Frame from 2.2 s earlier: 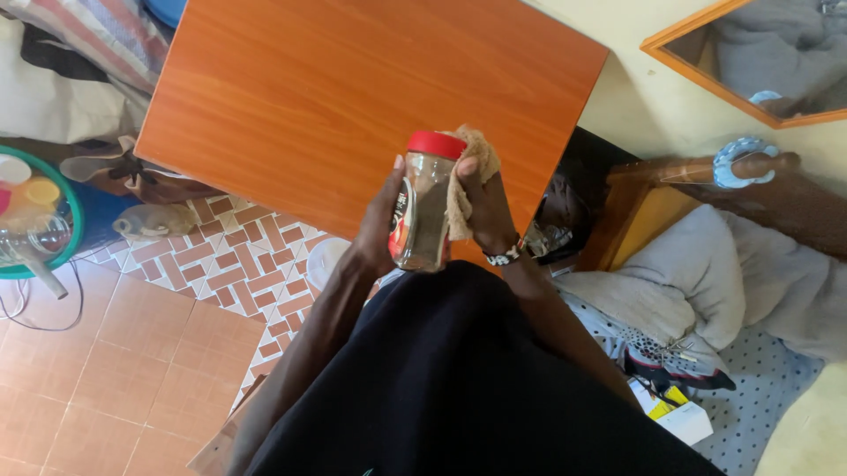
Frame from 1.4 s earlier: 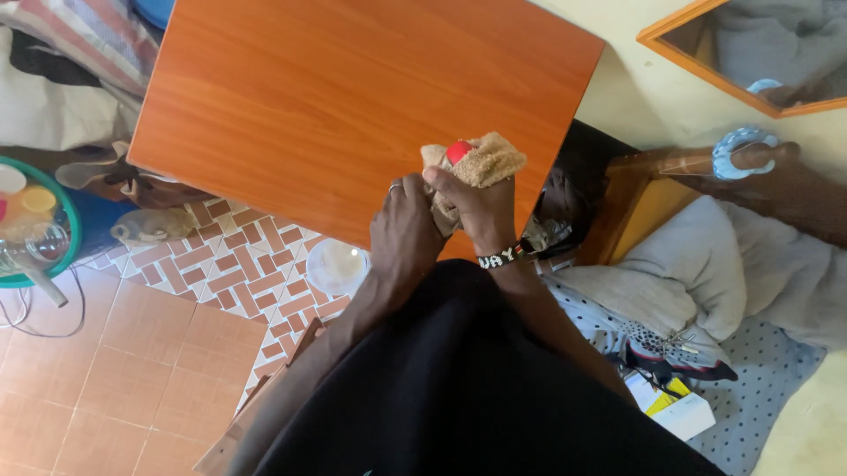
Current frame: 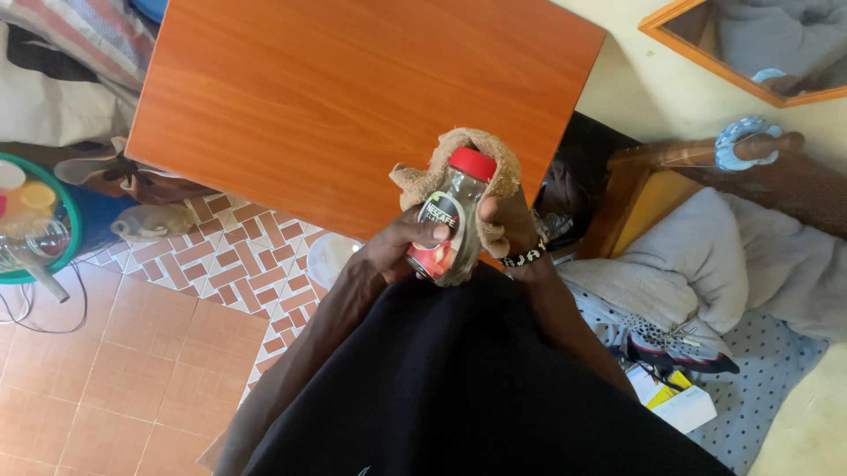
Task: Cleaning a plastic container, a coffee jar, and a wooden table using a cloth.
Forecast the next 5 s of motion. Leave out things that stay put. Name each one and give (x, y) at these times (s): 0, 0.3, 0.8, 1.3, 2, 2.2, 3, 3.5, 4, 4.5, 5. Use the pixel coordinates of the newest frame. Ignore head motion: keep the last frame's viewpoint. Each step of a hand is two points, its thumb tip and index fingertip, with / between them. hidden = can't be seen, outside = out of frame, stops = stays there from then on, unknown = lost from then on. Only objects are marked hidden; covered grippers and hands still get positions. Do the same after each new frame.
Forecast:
glass coffee jar with red lid: (451, 218) (461, 186) (458, 186) (454, 199) (473, 192) (466, 195) (399, 164) (369, 165) (356, 152) (341, 141) (337, 140)
tan cleaning cloth: (482, 175) (507, 160) (509, 162) (495, 162) (504, 172) (495, 172) (464, 158) (476, 143) (392, 165) (373, 175) (450, 196)
left hand: (446, 230)/(471, 214) (469, 235)/(451, 185) (460, 235)/(461, 201) (411, 206)/(464, 199) (434, 194)/(455, 207) (459, 201)/(440, 188) (379, 140)/(424, 150) (325, 139)/(359, 136) (328, 134)/(374, 129) (303, 129)/(353, 124) (283, 115)/(328, 96)
right hand: (483, 206)/(458, 178) (476, 160)/(484, 157) (489, 158)/(491, 152) (483, 182)/(488, 186) (526, 146)/(494, 135) (521, 147)/(487, 138) (437, 204)/(444, 152) (452, 152)/(451, 144) (421, 217)/(423, 165) (416, 242)/(401, 202) (461, 204)/(463, 153)

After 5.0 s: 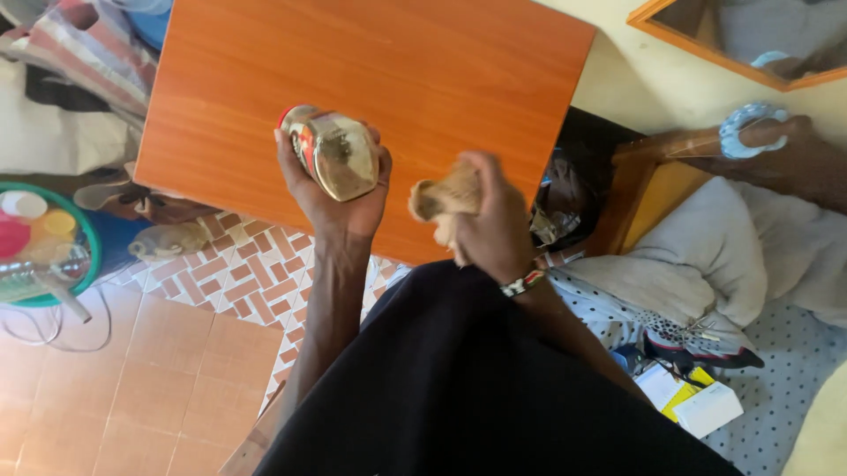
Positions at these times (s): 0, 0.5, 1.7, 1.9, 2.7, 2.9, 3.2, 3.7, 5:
glass coffee jar with red lid: (331, 152) (369, 143) (421, 200) (453, 239) (411, 178) (383, 167) (420, 191) (417, 174) (374, 171)
tan cleaning cloth: (447, 201) (432, 192) (449, 177) (451, 180) (460, 192) (438, 197) (458, 180) (428, 190) (412, 215)
left hand: (277, 131)/(319, 110) (331, 129)/(378, 122) (443, 231)/(420, 168) (450, 282)/(471, 213) (437, 186)/(418, 164) (403, 164)/(394, 147) (452, 202)/(416, 153) (452, 211)/(403, 162) (332, 158)/(380, 154)
right hand: (458, 208)/(458, 157) (422, 207)/(424, 161) (457, 176)/(439, 193) (438, 200)/(417, 192) (478, 146)/(450, 144) (457, 163)/(437, 158) (450, 161)/(435, 153) (415, 202)/(424, 182) (412, 218)/(402, 191)

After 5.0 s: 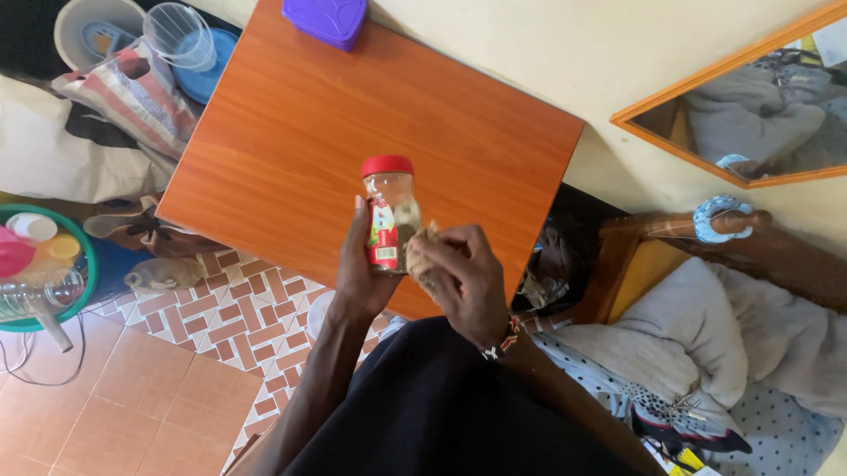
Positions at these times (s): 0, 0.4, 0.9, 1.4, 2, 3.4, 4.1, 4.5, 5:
glass coffee jar with red lid: (392, 217) (417, 237) (426, 232) (411, 228) (400, 218) (424, 228) (418, 221) (428, 228) (416, 232)
tan cleaning cloth: (426, 258) (442, 228) (452, 219) (434, 257) (445, 251) (452, 238) (445, 244) (445, 217) (420, 214)
left hand: (356, 202)/(399, 202) (385, 214)/(424, 214) (397, 208)/(435, 227) (389, 210)/(417, 229) (366, 207)/(404, 206) (383, 214)/(440, 224) (382, 205)/(429, 225) (386, 207)/(436, 216) (381, 217)/(427, 214)
right hand: (425, 261)/(420, 235) (448, 229)/(448, 201) (450, 216)/(448, 194) (432, 264)/(424, 245) (432, 238)/(434, 219) (456, 231)/(456, 211) (422, 264)/(424, 250) (446, 217)/(444, 200) (425, 209)/(421, 191)

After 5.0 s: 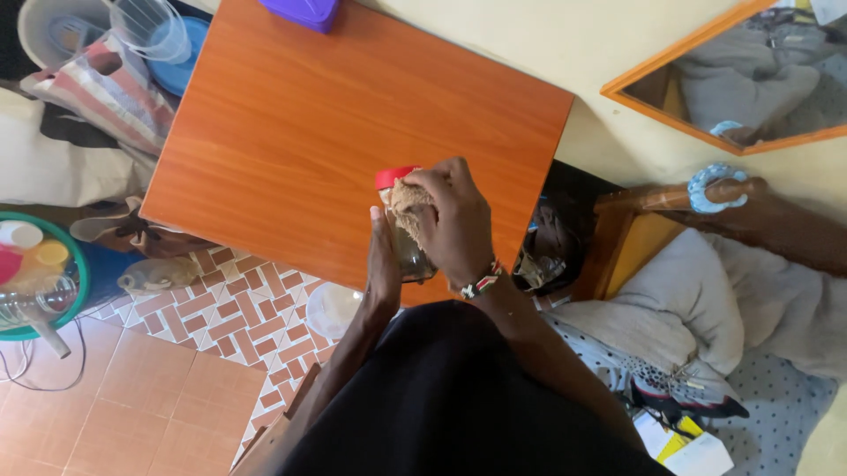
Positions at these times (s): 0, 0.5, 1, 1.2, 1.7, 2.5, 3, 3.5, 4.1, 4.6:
glass coffee jar with red lid: (408, 225) (386, 206) (420, 218) (444, 251) (411, 235) (406, 263) (401, 235) (409, 236) (407, 247) (418, 245)
tan cleaning cloth: (410, 206) (449, 255) (462, 239) (479, 245) (488, 249) (461, 250) (451, 223) (434, 236) (438, 209) (432, 225)
left hand: (371, 211)/(418, 207) (388, 210)/(402, 195) (448, 223)/(437, 210) (470, 270)/(460, 228) (441, 252)/(414, 211) (416, 291)/(409, 233) (403, 243)/(401, 216) (443, 261)/(411, 224) (426, 261)/(412, 235) (447, 266)/(418, 230)
right hand: (415, 202)/(411, 183) (455, 233)/(455, 215) (458, 245)/(466, 227) (489, 226)/(475, 222) (500, 239)/(489, 230) (466, 242)/(457, 239) (452, 244)/(448, 216) (432, 253)/(437, 220) (443, 225)/(450, 177) (418, 235)/(433, 191)

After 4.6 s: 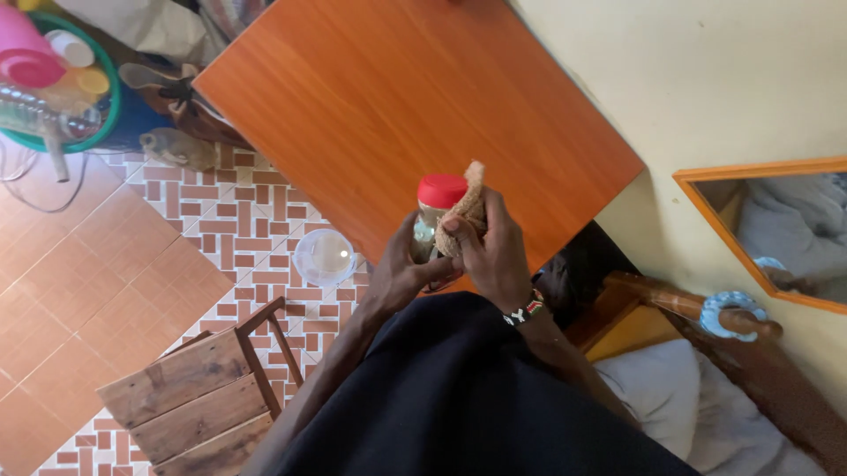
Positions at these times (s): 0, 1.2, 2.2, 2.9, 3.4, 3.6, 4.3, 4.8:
glass coffee jar with red lid: (437, 229) (452, 222) (482, 231) (471, 225) (460, 217) (446, 194) (442, 188) (473, 224)
tan cleaning cloth: (462, 216) (511, 223) (527, 229) (506, 236) (498, 208) (478, 214) (470, 233) (498, 230)
left hand: (455, 262)/(443, 216) (466, 245)/(464, 206) (481, 229)/(482, 212) (453, 199)/(472, 218) (438, 190)/(465, 213) (418, 174)/(452, 188) (413, 164)/(456, 179) (451, 190)/(469, 206)
right hand: (445, 219)/(476, 185) (499, 232)/(538, 178) (540, 229)/(515, 224) (521, 221)/(496, 240) (489, 193)/(493, 196) (475, 218)/(483, 217) (461, 245)/(475, 223) (493, 229)/(499, 226)

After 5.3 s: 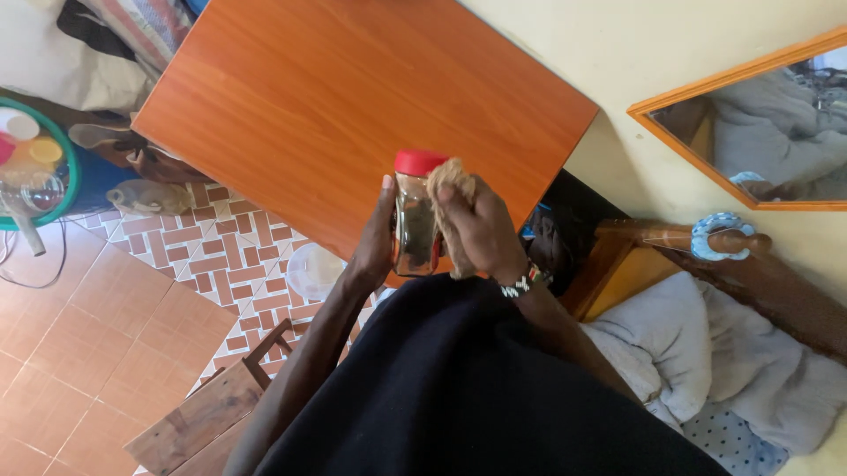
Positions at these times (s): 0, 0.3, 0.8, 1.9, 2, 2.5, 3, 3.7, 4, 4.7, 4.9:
glass coffee jar with red lid: (418, 214) (391, 185) (405, 190) (423, 193) (424, 192) (429, 195) (434, 205) (423, 204) (434, 209) (427, 204) (429, 196)
tan cleaning cloth: (453, 201) (410, 212) (458, 202) (432, 234) (416, 254) (423, 245) (447, 202) (429, 228) (451, 211) (446, 202) (453, 203)
left hand: (383, 179)/(435, 190) (350, 165)/(409, 168) (377, 180)/(424, 182) (392, 177)/(429, 187) (389, 174)/(427, 186) (398, 174)/(434, 190) (409, 180)/(428, 209) (393, 183)/(430, 199) (405, 187)/(426, 210) (379, 189)/(445, 198) (409, 194)/(434, 174)
right hand: (441, 191)/(444, 194) (403, 227)/(416, 197) (449, 204)/(454, 194) (437, 246)/(420, 222) (435, 267)/(409, 247) (437, 259)/(401, 244) (452, 237)/(429, 203) (448, 248)/(412, 231) (471, 229)/(434, 196) (453, 241)/(435, 176) (448, 239)/(446, 174)

